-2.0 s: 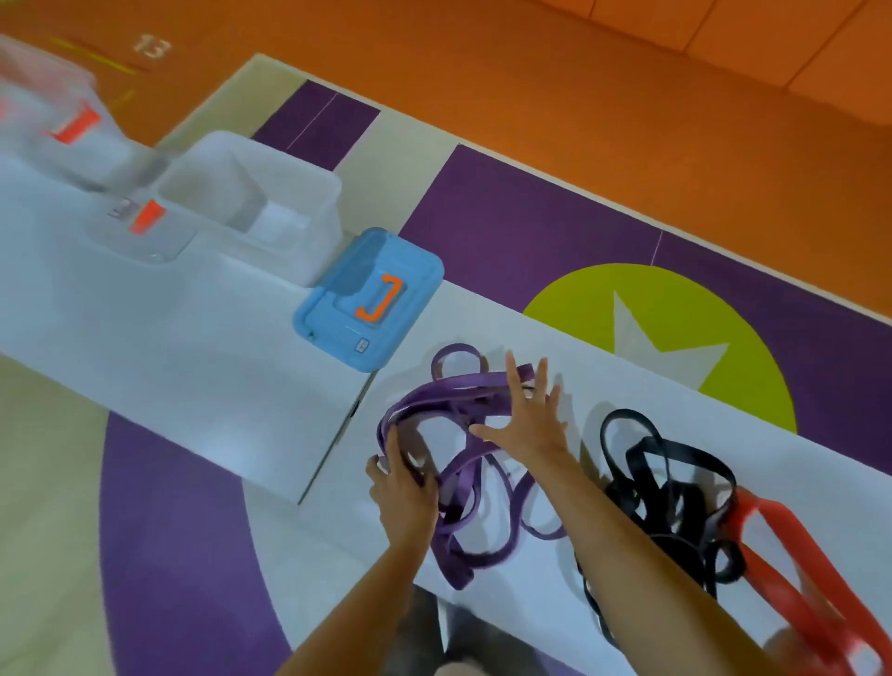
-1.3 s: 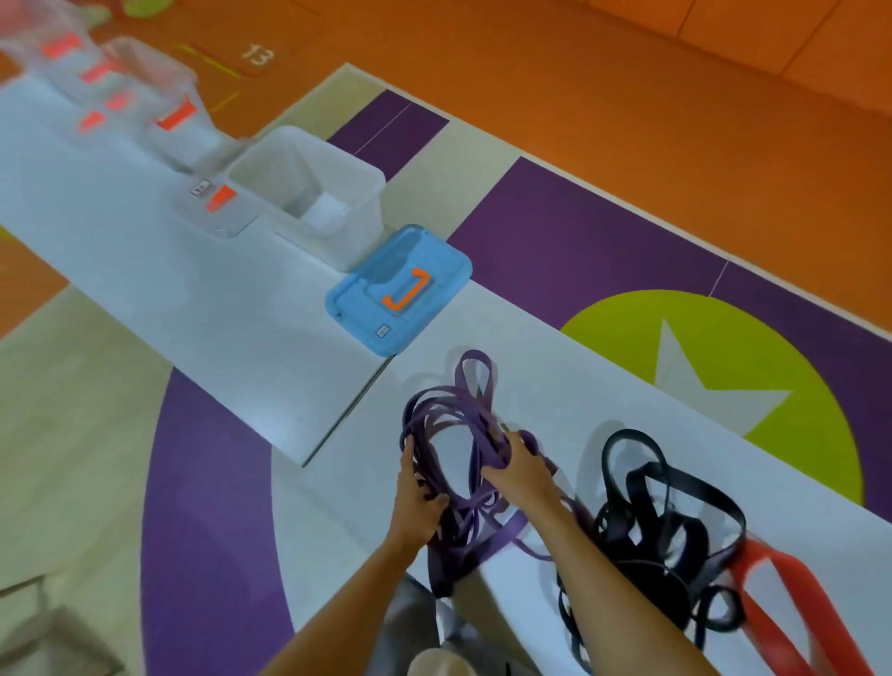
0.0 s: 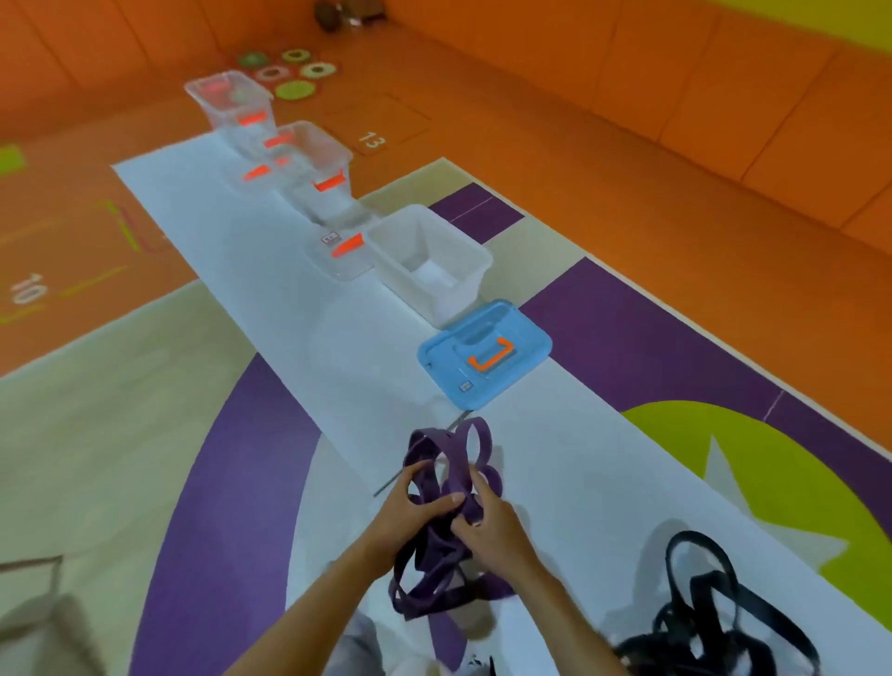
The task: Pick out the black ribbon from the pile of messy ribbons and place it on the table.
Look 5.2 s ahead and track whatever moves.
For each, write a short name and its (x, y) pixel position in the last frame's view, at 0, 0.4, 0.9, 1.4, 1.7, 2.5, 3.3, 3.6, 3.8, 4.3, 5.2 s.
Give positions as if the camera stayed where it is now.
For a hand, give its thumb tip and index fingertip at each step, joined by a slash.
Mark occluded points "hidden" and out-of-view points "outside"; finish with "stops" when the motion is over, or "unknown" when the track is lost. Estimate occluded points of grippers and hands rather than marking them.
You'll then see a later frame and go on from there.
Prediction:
purple ribbon: (446, 523) (288, 428) (180, 324) (186, 234) (211, 209) (248, 225) (251, 230) stops
left hand: (466, 502)/(438, 466) (285, 400)/(273, 379) (174, 289)/(163, 277) (185, 203)/(179, 193) (207, 186)/(210, 177) (235, 202)/(246, 199) (223, 233)/(240, 216) (220, 214)/(240, 211) (223, 229)/(242, 221) (252, 259)/(271, 256) (441, 497)/(471, 492)
right hand: (454, 514)/(464, 458) (279, 403)/(303, 365) (185, 304)/(190, 250) (194, 222)/(205, 183) (220, 207)/(237, 179) (242, 247)/(259, 233) (237, 250)/(253, 236) (244, 247)/(261, 235) (244, 240)/(262, 233) (265, 304)/(276, 293) (444, 610)/(469, 617)

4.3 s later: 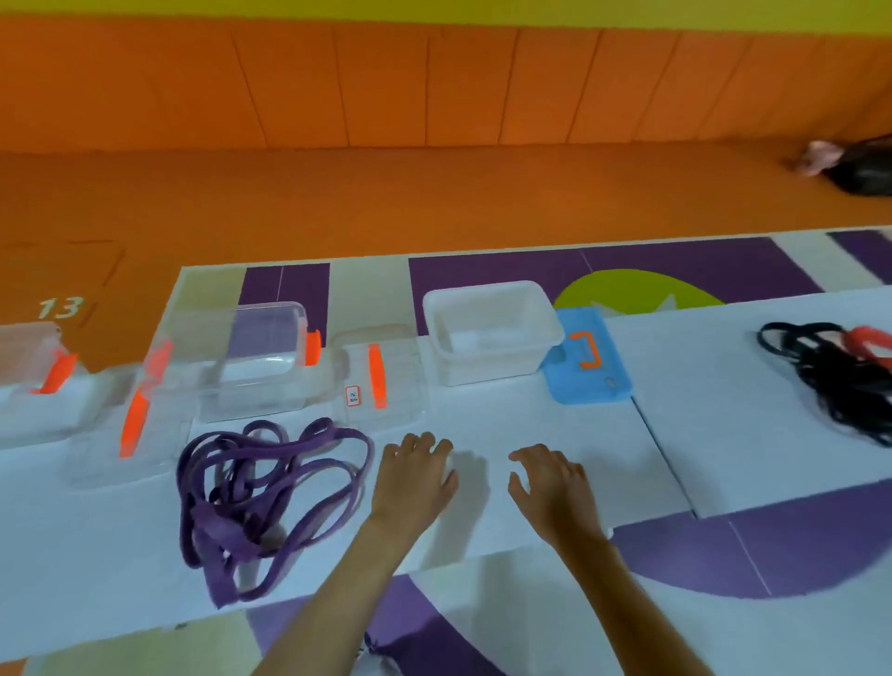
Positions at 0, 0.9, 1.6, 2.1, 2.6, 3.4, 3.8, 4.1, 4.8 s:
black ribbon: (839, 374) (839, 374) (850, 384) (834, 393) (837, 394) (735, 432) (618, 502) (487, 542) (9, 588)
left hand: (450, 470)/(443, 450) (816, 423)/(806, 403) outside/(873, 356) outside/(839, 352) (877, 384)/(851, 360) (769, 430)/(752, 389) (627, 512)/(601, 472) (495, 557)/(438, 516) outside
right hand: (517, 488)/(515, 467) outside outside outside/(859, 361) (885, 397)/(854, 362) (779, 443)/(754, 398) (663, 517)/(628, 475) (510, 556)/(465, 518) outside

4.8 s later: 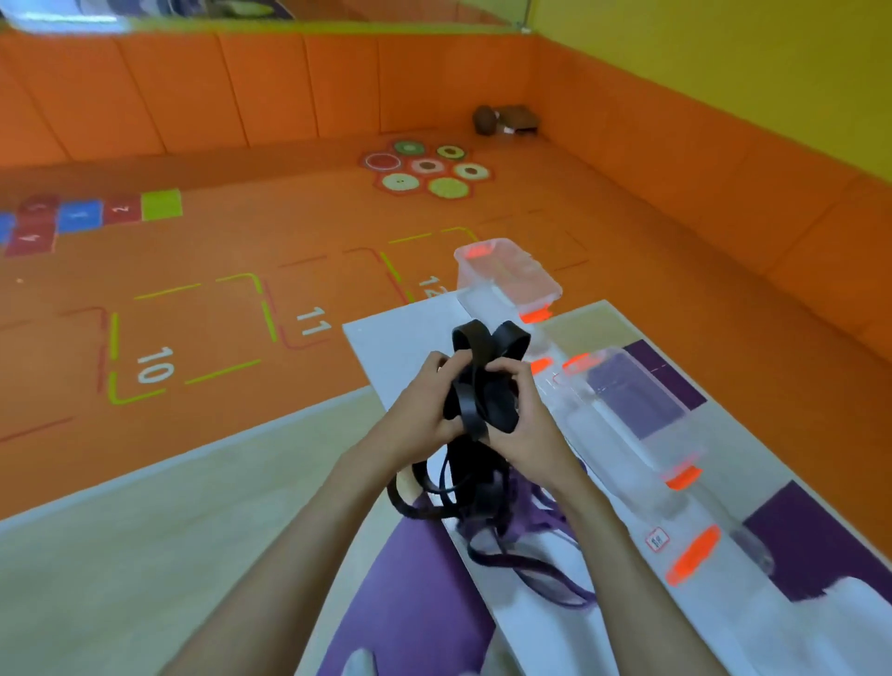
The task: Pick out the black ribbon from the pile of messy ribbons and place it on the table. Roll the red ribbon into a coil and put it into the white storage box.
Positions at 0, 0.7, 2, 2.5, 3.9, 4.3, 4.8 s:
black ribbon: (477, 418) (436, 310) (418, 332) (421, 330) hidden hidden hidden
left hand: (470, 414)/(479, 357) (426, 319)/(448, 290) (387, 348)/(417, 324) (396, 348)/(430, 316) outside outside unknown
right hand: (469, 423)/(488, 367) (433, 325)/(451, 293) (396, 354)/(437, 343) (422, 358)/(448, 356) outside unknown

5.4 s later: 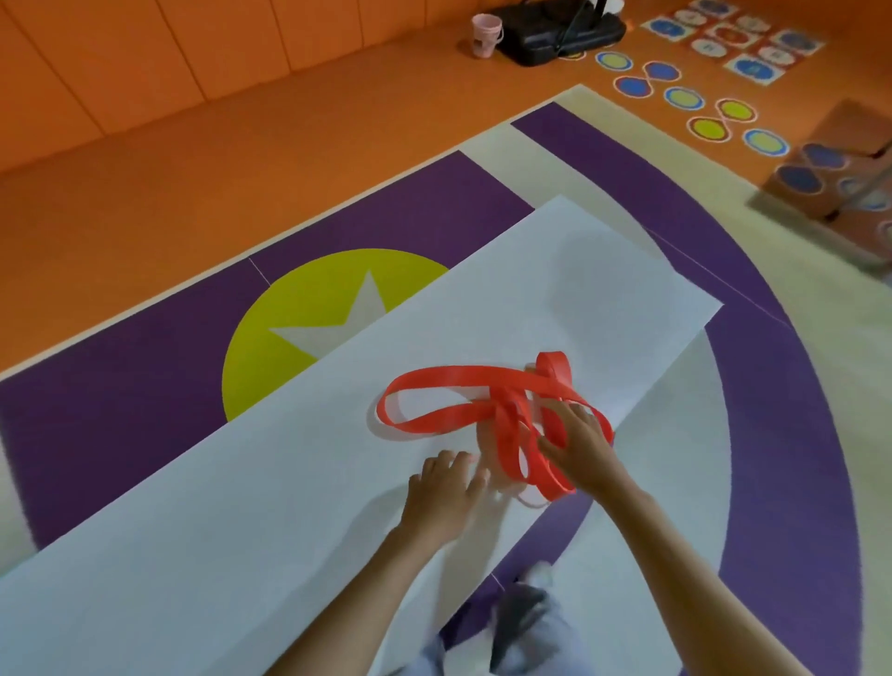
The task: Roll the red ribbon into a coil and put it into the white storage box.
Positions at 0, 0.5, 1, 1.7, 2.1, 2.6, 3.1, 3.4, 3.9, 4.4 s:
red ribbon: (516, 415) (512, 421) (516, 420) (517, 431) (494, 469) (491, 482) (485, 467) (433, 466) outside outside
left hand: (484, 473)/(470, 459) (521, 397)/(509, 410) (527, 371)/(468, 409) (535, 414)/(500, 383) (519, 464)/(463, 442) (482, 471)/(448, 441) (470, 438)/(442, 426) (426, 446)/(387, 443) outside outside
right hand: (539, 439)/(539, 408) (542, 394)/(544, 366) (544, 389)/(531, 370) (537, 401)/(525, 394) (500, 448)/(500, 415) (494, 478)/(480, 418) (484, 442)/(469, 405) (447, 448)/(421, 412) outside outside

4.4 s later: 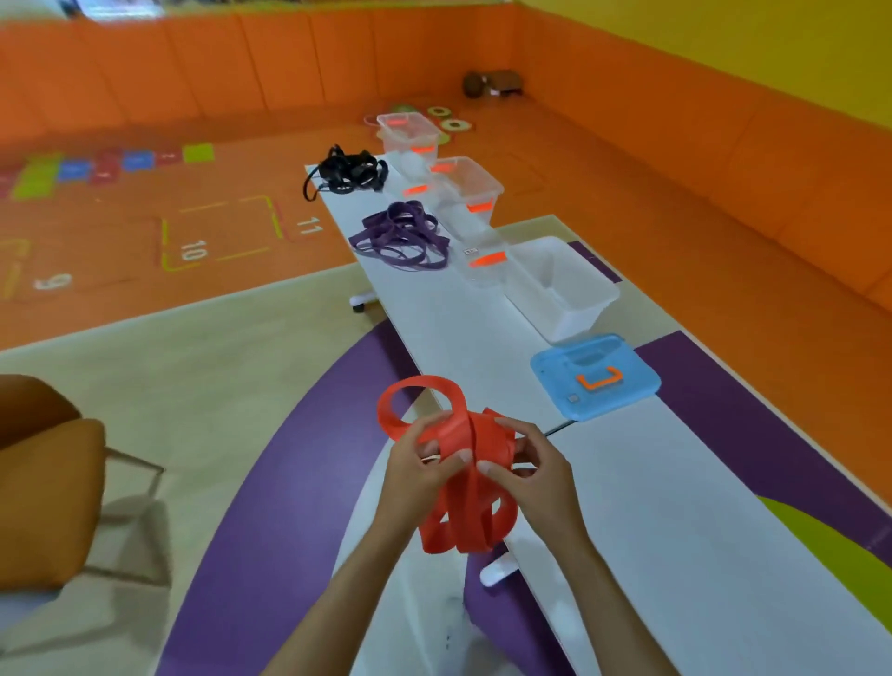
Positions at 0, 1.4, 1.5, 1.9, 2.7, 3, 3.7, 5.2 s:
red ribbon: (463, 471) (463, 319) (466, 320) (474, 321) (473, 321) (472, 299) (474, 286) (464, 259)
left hand: (470, 452)/(453, 414) (468, 303)/(469, 290) (467, 306)/(469, 294) (475, 305)/(474, 300) (457, 312)/(475, 293) (454, 295)/(467, 274) (457, 314)/(470, 314) (460, 219)/(458, 211)
right hand: (480, 468)/(495, 422) (484, 321)/(489, 321) (494, 329)/(495, 329) (480, 350)/(472, 344) (494, 346)/(498, 343) (501, 321)/(514, 300) (525, 271)/(548, 256) (505, 264)/(523, 266)

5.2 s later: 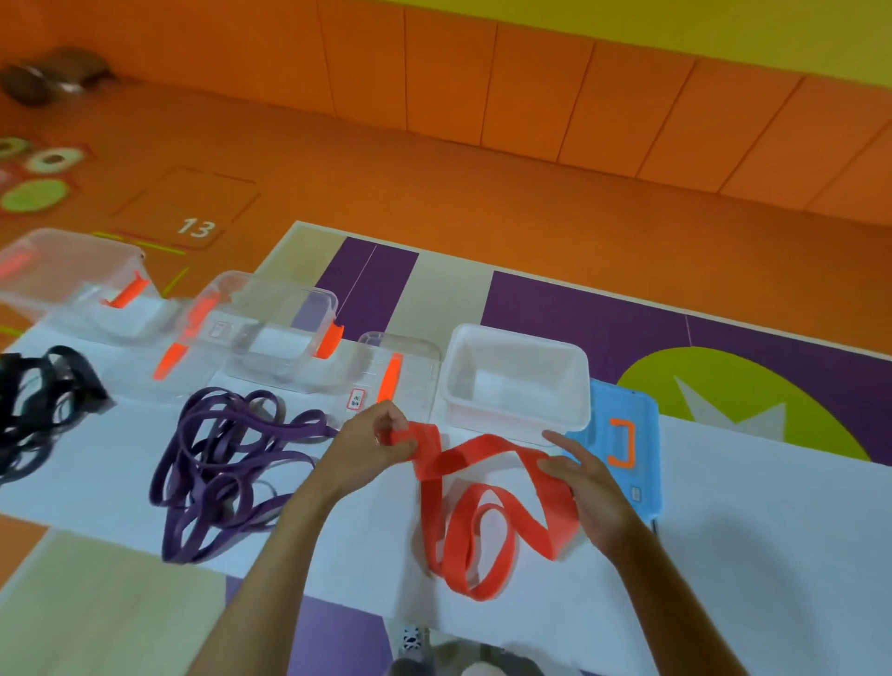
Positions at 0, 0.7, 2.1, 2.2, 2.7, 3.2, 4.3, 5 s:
red ribbon: (481, 509) (499, 531) (357, 611) (368, 580) (422, 473) (495, 450) (445, 487) (457, 483)
left hand: (411, 446)/(400, 440) (463, 469)/(462, 462) (414, 502)/(405, 395) (414, 473)/(409, 401) (455, 378)/(416, 385) (509, 390)/(496, 380) (466, 477)/(476, 445) (506, 489)/(495, 425)
right hand: (535, 467)/(540, 439) (564, 508)/(576, 444) (496, 441)/(475, 408) (479, 402)/(471, 371) (681, 349)/(691, 331) (641, 417)/(652, 396) (469, 469)/(473, 416) (527, 431)/(527, 423)

